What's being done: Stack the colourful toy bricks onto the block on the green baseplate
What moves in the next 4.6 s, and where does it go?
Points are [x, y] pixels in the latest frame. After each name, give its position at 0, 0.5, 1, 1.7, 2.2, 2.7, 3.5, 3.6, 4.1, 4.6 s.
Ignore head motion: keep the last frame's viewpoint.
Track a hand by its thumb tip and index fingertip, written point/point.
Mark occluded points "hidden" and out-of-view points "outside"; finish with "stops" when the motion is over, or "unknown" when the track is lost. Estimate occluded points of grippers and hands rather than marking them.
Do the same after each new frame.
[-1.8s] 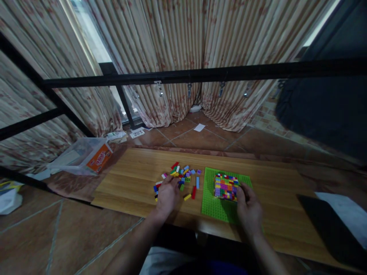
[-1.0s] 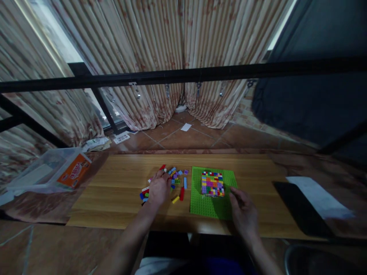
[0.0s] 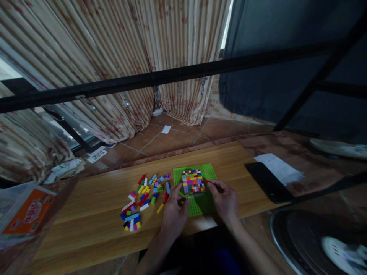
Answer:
square purple brick: [160, 188] [160, 188] [160, 188] [160, 188] [160, 188] [159, 189] [186, 188] [186, 187] [185, 184] [185, 184]
left hand: [187, 200]/[183, 184] [188, 203]/[179, 183] [188, 203]/[180, 185] [187, 207]/[180, 187] [155, 193]/[155, 181] [160, 191]/[163, 189] [185, 193]/[187, 185] [184, 193]/[184, 183] [186, 185]/[183, 179] [187, 185]/[184, 179]
right hand: [210, 184]/[208, 183] [203, 182]/[203, 182] [203, 177]/[201, 180] [202, 179]/[203, 180] [205, 180]/[204, 182] [205, 183]/[203, 184] stops

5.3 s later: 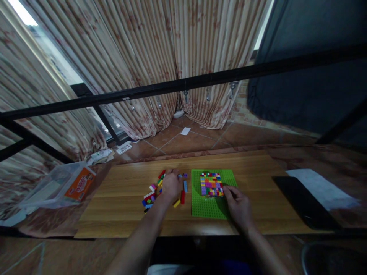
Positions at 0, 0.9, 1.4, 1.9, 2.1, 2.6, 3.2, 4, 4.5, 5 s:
light blue brick: [179, 176] [202, 180] hidden hidden hidden [203, 189] stops
square purple brick: [185, 175] [185, 175] [185, 175] [185, 175] [185, 175] [185, 175] [185, 176] [204, 198] [216, 204] [219, 190]
left hand: [179, 178]/[181, 174] [208, 193]/[210, 189] [209, 196]/[211, 185] [209, 204]/[210, 187] [207, 203]/[208, 187] [187, 194]/[185, 178] [184, 177]/[186, 178] [213, 199]/[214, 197] [217, 198]/[217, 207] [186, 198]/[189, 199]
right hand: [225, 189]/[221, 189] [225, 188]/[221, 189] [225, 189]/[221, 189] [225, 189]/[221, 190] [225, 189]/[221, 189] [225, 190]/[222, 190] [225, 189]/[222, 190] [225, 188]/[221, 189] [219, 209]/[215, 200] [221, 195]/[220, 188]

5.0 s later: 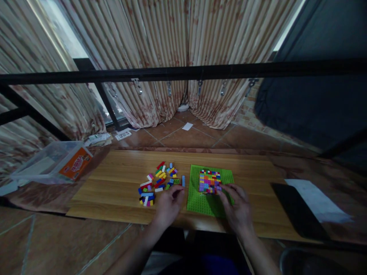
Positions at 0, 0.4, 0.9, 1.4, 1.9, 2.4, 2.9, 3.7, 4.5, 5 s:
square purple brick: [218, 189] [210, 186] [210, 189] [209, 187] hidden hidden hidden hidden hidden hidden
small green brick: [167, 187] [167, 187] [167, 187] [166, 186] [182, 195] [205, 207] [219, 187] [221, 184] [217, 181] hidden
left hand: [184, 192]/[186, 193] [169, 187]/[170, 187] [163, 187]/[165, 184] [169, 189]/[169, 182] [175, 190]/[176, 186] [207, 207]/[206, 215] [199, 203]/[199, 202] [197, 203]/[198, 203] [193, 207]/[194, 206] [176, 208]/[179, 207]
right hand: [220, 193]/[219, 186] [212, 190]/[212, 183] [214, 196]/[212, 185] [212, 194]/[210, 186] [211, 205]/[208, 192] [208, 217]/[202, 206] [221, 191]/[219, 185] [222, 183]/[225, 178] [216, 181]/[218, 175] [232, 187]/[229, 185]

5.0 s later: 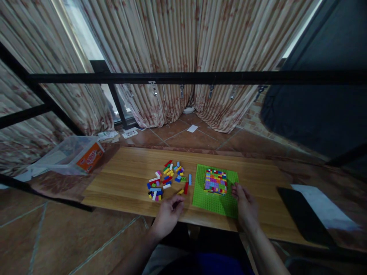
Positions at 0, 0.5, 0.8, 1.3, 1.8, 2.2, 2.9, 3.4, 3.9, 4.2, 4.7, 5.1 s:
small lime green brick: [154, 185] [154, 185] [154, 185] [154, 185] hidden hidden [198, 203] [209, 207] [184, 202] [177, 188] [174, 184] [174, 184]
left hand: [183, 203]/[186, 203] [186, 209]/[189, 211] [186, 209]/[190, 211] [154, 198]/[157, 195] [149, 189]/[156, 185] [151, 189]/[157, 186] [196, 204]/[201, 203] [208, 210]/[212, 206] [179, 203]/[183, 199] [152, 197]/[151, 191] [150, 196]/[152, 193] [156, 197]/[160, 192]
right hand: [238, 187]/[234, 186] [231, 190]/[228, 187] [229, 191]/[227, 188] [228, 192]/[226, 190] [228, 193]/[226, 191] [228, 193]/[225, 190] [215, 207]/[210, 200] [214, 211]/[209, 208] [188, 203]/[182, 201] [181, 190]/[176, 186] [168, 201]/[163, 200] [162, 203]/[159, 201]

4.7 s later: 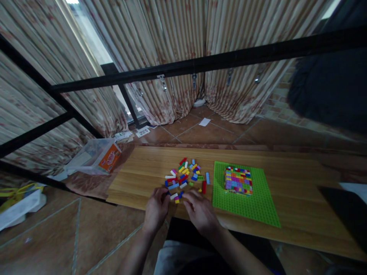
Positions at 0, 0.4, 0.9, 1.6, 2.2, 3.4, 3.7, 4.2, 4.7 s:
small yellow brick: [177, 201] hidden hidden hidden [257, 204] [253, 187] stops
small pink brick: hidden hidden hidden [210, 219] hidden hidden hidden hidden [227, 213]
left hand: [168, 196]/[169, 192] [173, 196]/[177, 191] [195, 200]/[196, 196] [215, 222]/[212, 224] [209, 202]/[206, 202] [205, 201]/[205, 202] [206, 201]/[205, 202] [207, 201]/[207, 201] [229, 217]/[231, 216]
right hand: [187, 201]/[181, 199] [180, 202]/[177, 201] [197, 206]/[191, 192] [212, 222]/[210, 223] [261, 205]/[255, 200] [255, 184]/[253, 186] [253, 183]/[253, 186] [253, 184]/[253, 186] [230, 215]/[226, 210]

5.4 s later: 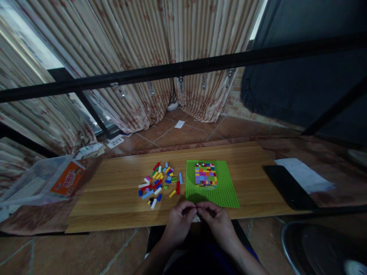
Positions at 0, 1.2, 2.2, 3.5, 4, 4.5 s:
small pink brick: [197, 209] [221, 193] [217, 183] [213, 180] [212, 177] [212, 173]
left hand: [196, 210]/[198, 211] [195, 213]/[197, 215] [195, 213]/[197, 214] [211, 181]/[215, 180] [212, 181]/[216, 176] [214, 181]/[214, 183]
right hand: [198, 209]/[195, 207] [219, 191]/[219, 190] [216, 183]/[217, 179] [222, 183]/[220, 180] stops

